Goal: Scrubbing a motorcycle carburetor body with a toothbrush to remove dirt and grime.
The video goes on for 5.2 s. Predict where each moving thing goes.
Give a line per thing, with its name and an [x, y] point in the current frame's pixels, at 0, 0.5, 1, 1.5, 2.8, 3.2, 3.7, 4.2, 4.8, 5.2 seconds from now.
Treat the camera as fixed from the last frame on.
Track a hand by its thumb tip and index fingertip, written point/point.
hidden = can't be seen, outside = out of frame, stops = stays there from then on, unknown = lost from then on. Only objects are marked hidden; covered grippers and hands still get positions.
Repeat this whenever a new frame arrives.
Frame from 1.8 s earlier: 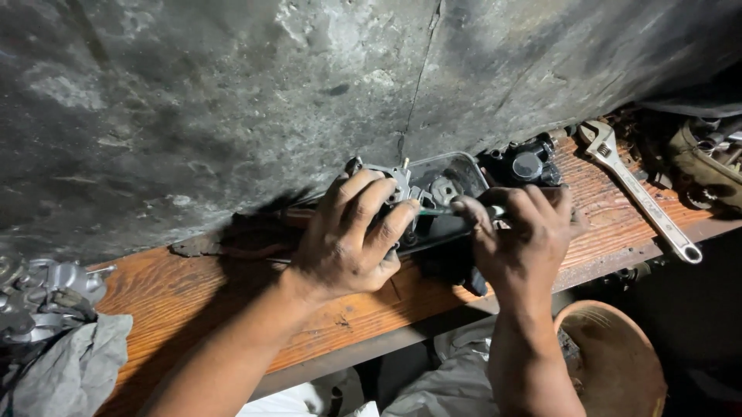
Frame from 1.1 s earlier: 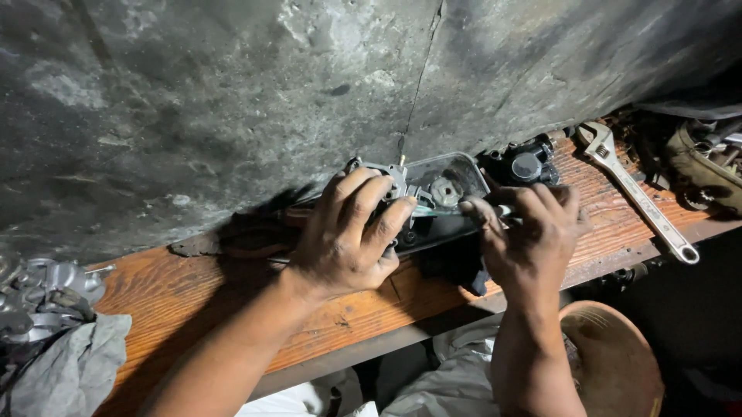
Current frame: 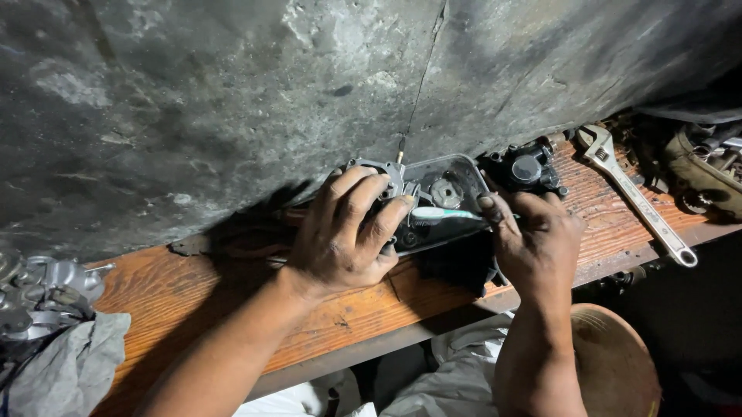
silver metal carburetor body: [373, 197] [379, 206] [386, 208] [381, 207] [370, 195] [368, 194] [360, 187] [366, 192] [361, 195] [383, 210]
green and white toothbrush: [471, 215] [474, 225] [481, 230] [474, 212] [469, 208] [468, 209] [460, 216] [458, 215] [448, 214] [466, 207]
left hand: [376, 225]/[404, 199] [386, 244]/[402, 196] [394, 251]/[411, 205] [386, 243]/[412, 203] [395, 209]/[409, 202] [386, 218]/[408, 204] [384, 211]/[404, 204] [383, 221]/[358, 171] [375, 231]/[344, 167] [386, 245]/[382, 184]
right hand: [487, 196]/[510, 234] [499, 222]/[518, 205] [492, 220]/[509, 211] [499, 197]/[515, 193] [498, 189]/[518, 231] [495, 188]/[504, 207] [483, 203]/[495, 233] [466, 204]/[500, 218] [470, 226]/[478, 206] [491, 203]/[505, 196]

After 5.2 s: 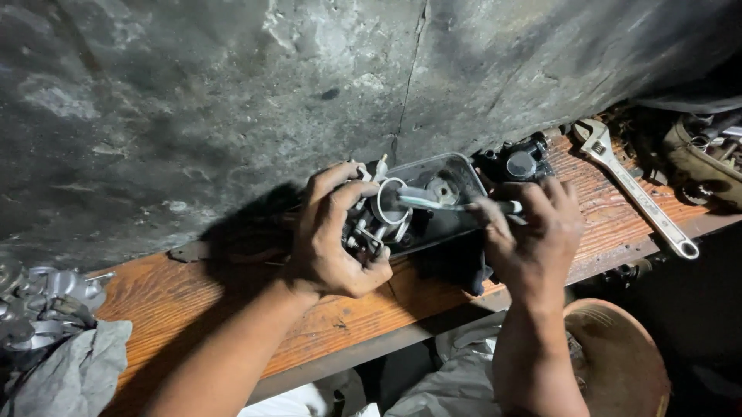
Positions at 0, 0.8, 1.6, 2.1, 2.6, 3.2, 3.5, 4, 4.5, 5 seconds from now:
silver metal carburetor body: [374, 212] [363, 204] [376, 216] [377, 222] [378, 223] [371, 213] [375, 218] [406, 207] [386, 198] [364, 192]
green and white toothbrush: [459, 206] [475, 210] [462, 230] [465, 213] [450, 230] [492, 186] [448, 244] [485, 282] [446, 276] [469, 217]
left hand: [380, 247]/[372, 187] [373, 240]/[349, 169] [377, 259]/[368, 191] [374, 271]/[367, 195] [374, 274]/[372, 202] [364, 263]/[342, 181] [377, 273]/[353, 183] [398, 264]/[393, 162] [403, 236]/[374, 165] [386, 215]/[337, 159]
right hand: [484, 202]/[498, 194] [498, 192]/[519, 199] [481, 214]/[495, 215] [487, 194]/[505, 199] [456, 208]/[470, 212] [502, 195]/[474, 201] [419, 256]/[425, 214] [454, 224]/[461, 213] [426, 225]/[436, 209] [495, 201]/[522, 201]

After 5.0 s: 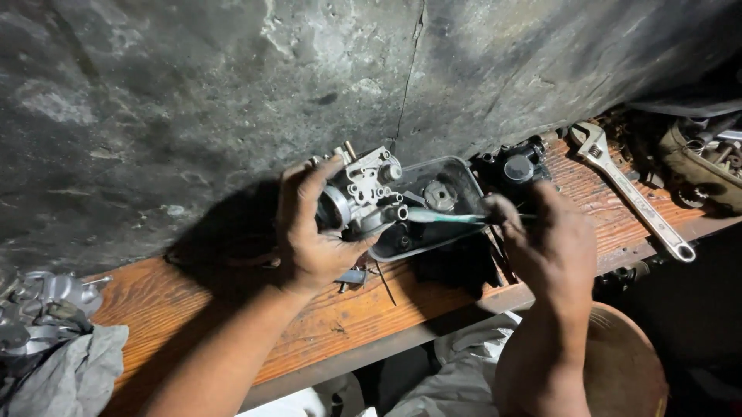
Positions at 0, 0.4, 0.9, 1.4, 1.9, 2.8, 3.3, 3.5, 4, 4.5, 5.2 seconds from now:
silver metal carburetor body: [362, 195] [368, 200] [375, 205] [378, 208] [375, 212] [380, 212] [372, 205] [378, 205] [375, 217] [374, 221] [368, 219]
green and white toothbrush: [467, 219] [450, 215] [445, 218] [480, 222] [466, 219] [437, 242] [488, 217] [458, 228] [457, 240] [456, 237] [456, 229]
left hand: [385, 217]/[335, 161] [388, 223]/[345, 172] [396, 234]/[354, 176] [399, 242]/[357, 179] [400, 232]/[371, 187] [398, 227]/[376, 193] [400, 237]/[353, 164] [395, 250]/[354, 166] [384, 261]/[344, 183] [384, 270]/[347, 192] [383, 266]/[336, 195]
right hand: [493, 202]/[520, 202] [429, 229]/[452, 211] [440, 243]/[447, 226] [496, 222]/[532, 234] [477, 228]/[496, 198] [444, 251]/[458, 225] [498, 209]/[504, 215] [460, 218]/[467, 228] [466, 231]/[477, 233] [460, 230]/[469, 236] [469, 226]/[483, 227]

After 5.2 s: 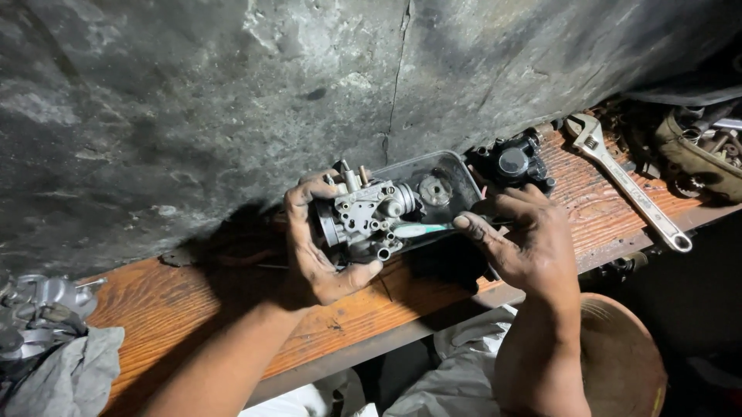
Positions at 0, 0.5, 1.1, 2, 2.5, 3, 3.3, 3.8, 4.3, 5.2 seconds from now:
silver metal carburetor body: [362, 217] [368, 221] [362, 215] [351, 206] [356, 211] [353, 204] [362, 208] [361, 204] [364, 210] [367, 207]
green and white toothbrush: [452, 226] [457, 226] [450, 224] [447, 217] [444, 220] [438, 211] [448, 215] [446, 210] [464, 204] [478, 191]
left hand: [378, 264]/[329, 193] [390, 273]/[342, 201] [385, 266]/[339, 195] [374, 248]/[316, 182] [375, 257]/[324, 185] [362, 250]/[312, 174] [366, 253]/[322, 176] [361, 242]/[322, 169] [370, 245]/[332, 173] [373, 246]/[337, 174]
right hand: [465, 222]/[479, 223] [477, 231]/[487, 224] [457, 222]/[467, 222] [439, 241]/[446, 218] [463, 218]/[470, 208] [455, 206]/[465, 204] [461, 213]/[476, 199] [460, 212]/[473, 200] [480, 207]/[499, 184] [501, 188]/[510, 182]

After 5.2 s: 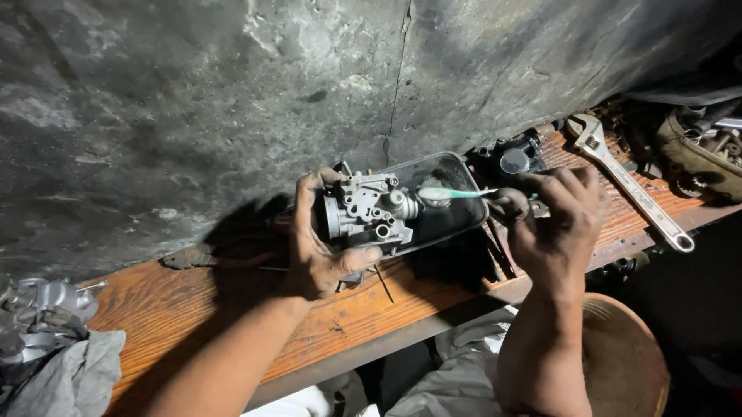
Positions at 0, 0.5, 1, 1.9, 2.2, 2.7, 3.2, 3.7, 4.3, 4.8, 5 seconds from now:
silver metal carburetor body: [368, 210] [359, 206] [368, 213] [340, 199] [356, 207] [363, 211] [381, 217] [379, 220] [375, 217] stops
green and white toothbrush: [479, 193] [457, 209] [463, 193] [430, 211] [457, 204] [473, 196] [440, 191] [449, 185] [443, 190] [455, 181] [450, 187]
left hand: [373, 249]/[337, 177] [363, 246]/[319, 174] [375, 256]/[333, 179] [378, 228]/[306, 191] [387, 235]/[324, 195] [389, 250]/[328, 189] [404, 264]/[359, 194] [400, 264]/[355, 195] [393, 262]/[348, 192] stops
right hand: [502, 191]/[510, 184] [473, 201]/[476, 198] [481, 187]/[482, 186] [457, 220]/[456, 199] [434, 242]/[443, 221] [496, 197]/[504, 189] [454, 182]/[464, 180] [468, 173]/[478, 175] [457, 178]/[467, 182] [474, 170]/[486, 173] [473, 174]/[484, 175]

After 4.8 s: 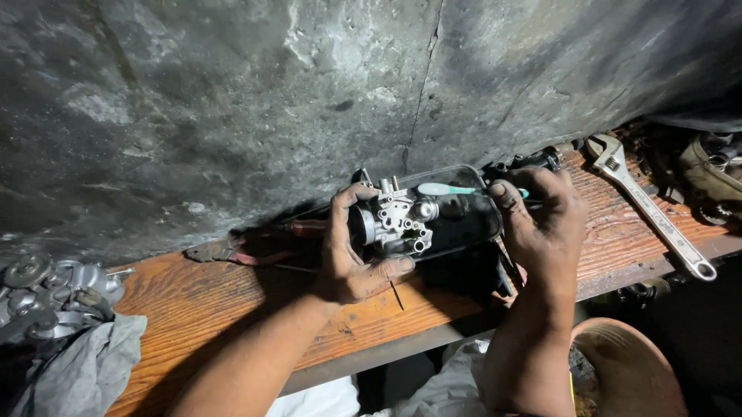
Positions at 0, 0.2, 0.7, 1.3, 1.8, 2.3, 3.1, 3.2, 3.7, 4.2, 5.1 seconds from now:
green and white toothbrush: [473, 191] [468, 197] [484, 190] [482, 189] [473, 191] [467, 199] [474, 199] [480, 198] [467, 205] [472, 208] [462, 210]
right hand: [492, 182]/[504, 185] [491, 186]/[502, 187] [504, 179]/[514, 180] [501, 179]/[510, 180] [492, 179]/[503, 182] [483, 186]/[490, 190] [490, 189]/[501, 193] [496, 183]/[507, 193] [484, 190]/[497, 196] [492, 194]/[504, 194] [479, 196]/[490, 197]

